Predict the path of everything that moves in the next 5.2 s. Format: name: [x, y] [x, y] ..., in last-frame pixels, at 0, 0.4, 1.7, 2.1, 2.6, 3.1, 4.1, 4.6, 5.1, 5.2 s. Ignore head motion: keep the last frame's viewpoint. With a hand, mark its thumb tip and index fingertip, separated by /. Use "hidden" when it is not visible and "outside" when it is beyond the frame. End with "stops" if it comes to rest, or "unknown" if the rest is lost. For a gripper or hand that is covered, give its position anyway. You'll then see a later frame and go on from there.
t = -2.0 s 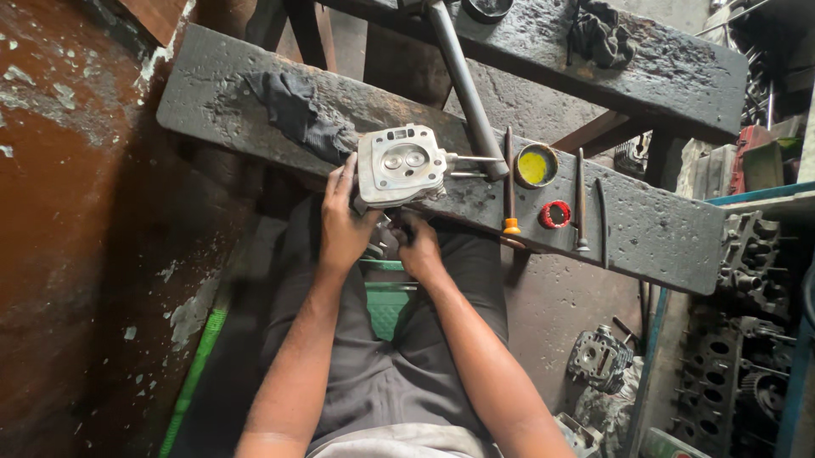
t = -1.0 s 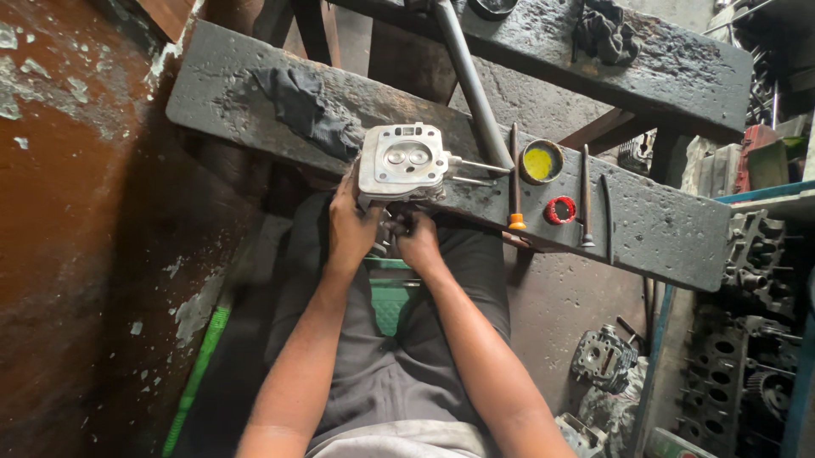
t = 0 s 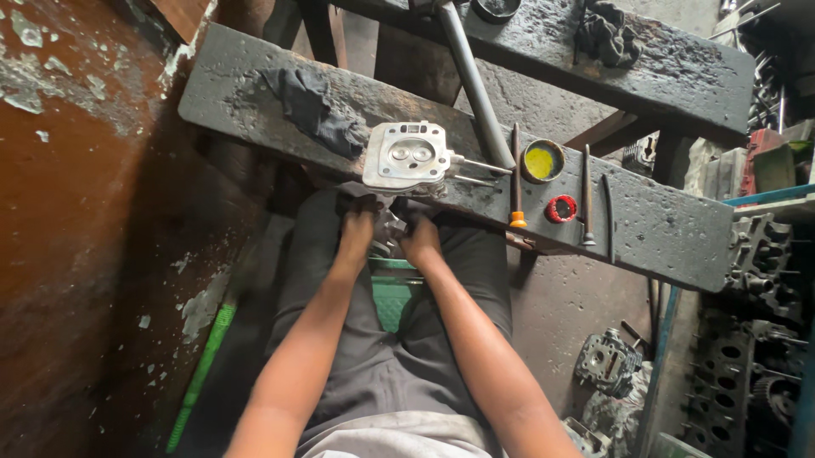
left hand: [370, 203]/[375, 199] [401, 209]/[414, 221] [395, 215]/[412, 217] [400, 211]/[416, 208] [400, 196]/[413, 198] [398, 197]/[405, 205] [393, 214]/[400, 220] [393, 219]/[404, 216] [391, 222]/[404, 218] [393, 215]/[401, 218]
right hand: [392, 232]/[404, 218] [414, 205]/[423, 198] [419, 191]/[408, 192] [428, 192]/[419, 193] [419, 199]/[412, 205] [406, 206]/[396, 207] [419, 193]/[404, 196] [425, 182]/[416, 186] [435, 172]/[421, 173] [421, 193]/[412, 197]

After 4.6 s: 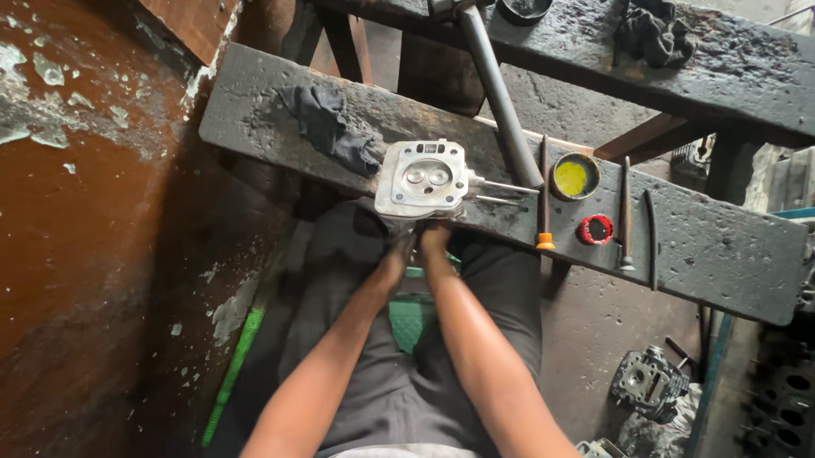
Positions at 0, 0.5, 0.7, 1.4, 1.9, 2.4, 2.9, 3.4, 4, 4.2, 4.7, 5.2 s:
left hand: [404, 241]/[416, 236] [402, 242]/[417, 237] [404, 235]/[415, 236] [364, 212]/[344, 195] [431, 204]/[383, 158] [432, 221]/[376, 159] [432, 221]/[392, 162] [427, 226]/[373, 167] [422, 253]/[398, 231] [421, 244]/[407, 228] [417, 239]/[417, 229] [422, 240]/[410, 232]
right hand: [437, 202]/[428, 206] [447, 193]/[433, 193] [432, 215]/[423, 217] [426, 254]/[422, 232] [420, 252]/[421, 232] [415, 255]/[413, 236] [419, 247]/[421, 234] [407, 254]/[418, 237] [422, 253]/[421, 237] [416, 252]/[422, 243] [413, 252]/[420, 242] [427, 255]/[425, 245]

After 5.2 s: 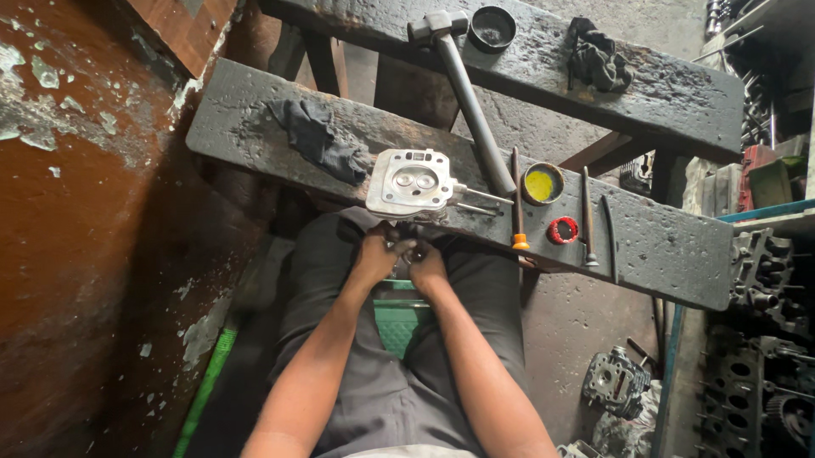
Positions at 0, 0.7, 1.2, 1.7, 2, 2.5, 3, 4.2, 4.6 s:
silver cylinder head: [410, 183] [410, 183] [410, 183] [410, 183] [410, 183] [410, 183] [410, 183] [408, 228] [410, 186]
left hand: [408, 240]/[396, 234] [410, 241]/[407, 239] [412, 242]/[405, 237] [396, 235]/[403, 249] [390, 228]/[402, 233] [394, 245]/[407, 243] [393, 239]/[404, 237] [351, 229]/[388, 211] [351, 189]/[368, 178]
right hand: [411, 258]/[408, 248] [422, 242]/[418, 233] [426, 243]/[422, 231] [424, 220]/[413, 220] [415, 217]/[401, 216] [417, 220]/[403, 212] [414, 222]/[401, 226] [398, 223]/[385, 221] [417, 232]/[405, 224]

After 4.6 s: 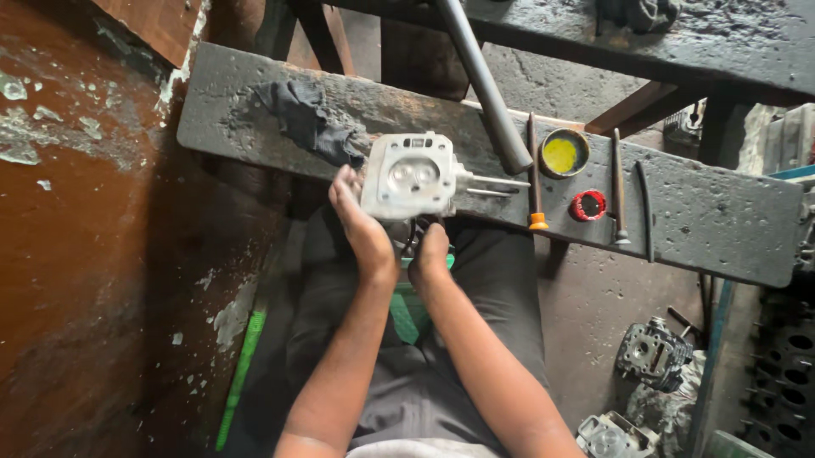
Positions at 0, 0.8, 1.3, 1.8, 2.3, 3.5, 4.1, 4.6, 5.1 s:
metal-handled hammer: [475, 67] [477, 53] [449, 57] [447, 64] [448, 70] stops
left hand: [339, 188]/[360, 171] [435, 205]/[374, 163] [434, 203]/[369, 162] [428, 209]/[360, 165] [391, 228]/[409, 214] [394, 244]/[405, 237] [391, 217]/[399, 216] [393, 224]/[404, 224] [392, 239]/[403, 234]
right hand: [427, 219]/[414, 210] [504, 137]/[527, 124] [462, 121]/[482, 118] [482, 139]/[488, 142] [434, 205]/[423, 207] [426, 202]/[412, 206] [397, 237]/[388, 237] [405, 221]/[395, 221] [427, 202]/[416, 200]

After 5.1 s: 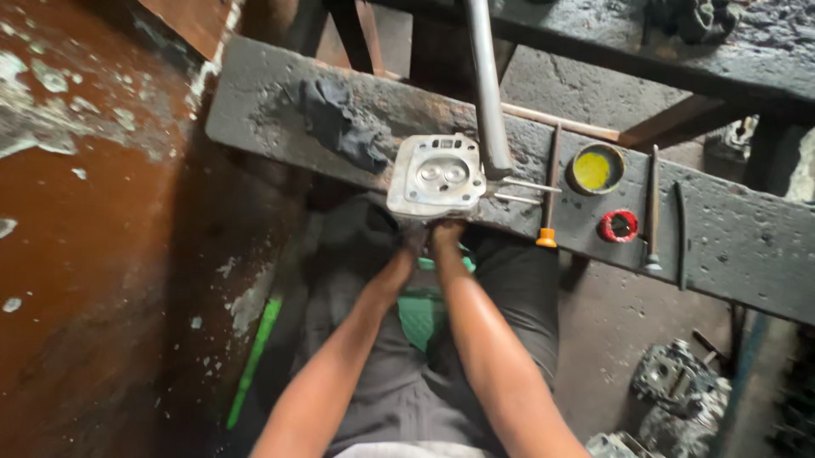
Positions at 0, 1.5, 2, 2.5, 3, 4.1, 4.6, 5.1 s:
left hand: [411, 238]/[423, 233] [425, 214]/[433, 215] [426, 217]/[434, 221] [422, 226]/[432, 228] [421, 235]/[435, 235] [421, 217]/[430, 219] [415, 220]/[421, 230] [422, 221]/[432, 223]
right hand: [449, 202]/[438, 199] [432, 232]/[420, 227] [433, 235]/[421, 228] [446, 219]/[430, 211] [454, 203]/[444, 202] [445, 208]/[442, 200] [435, 232]/[422, 229] [430, 228]/[421, 223]

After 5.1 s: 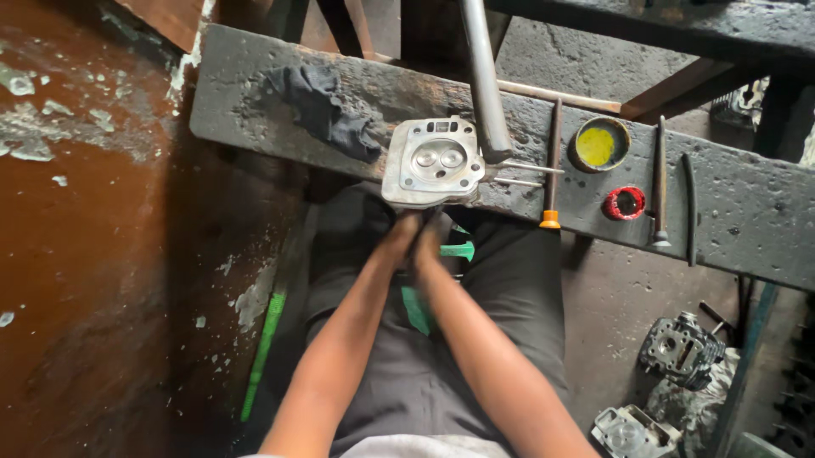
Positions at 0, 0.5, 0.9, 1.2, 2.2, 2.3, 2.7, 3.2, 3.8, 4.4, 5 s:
left hand: [421, 209]/[431, 211] [434, 227]/[430, 216] [446, 230]/[436, 223] [445, 229]/[430, 218] [446, 233]/[434, 220] [445, 230]/[436, 219] [437, 230]/[437, 219] [424, 242]/[439, 217] [438, 231]/[445, 221] [447, 229]/[442, 220] [440, 230]/[442, 220]
right hand: [429, 216]/[420, 211] [464, 225]/[457, 218] [593, 218]/[616, 188] [608, 207]/[629, 176] [470, 224]/[445, 183] [465, 204]/[457, 141] [449, 202]/[419, 176] [437, 200]/[412, 180] [427, 199]/[407, 182] [449, 199]/[421, 172] [422, 188]/[402, 167]

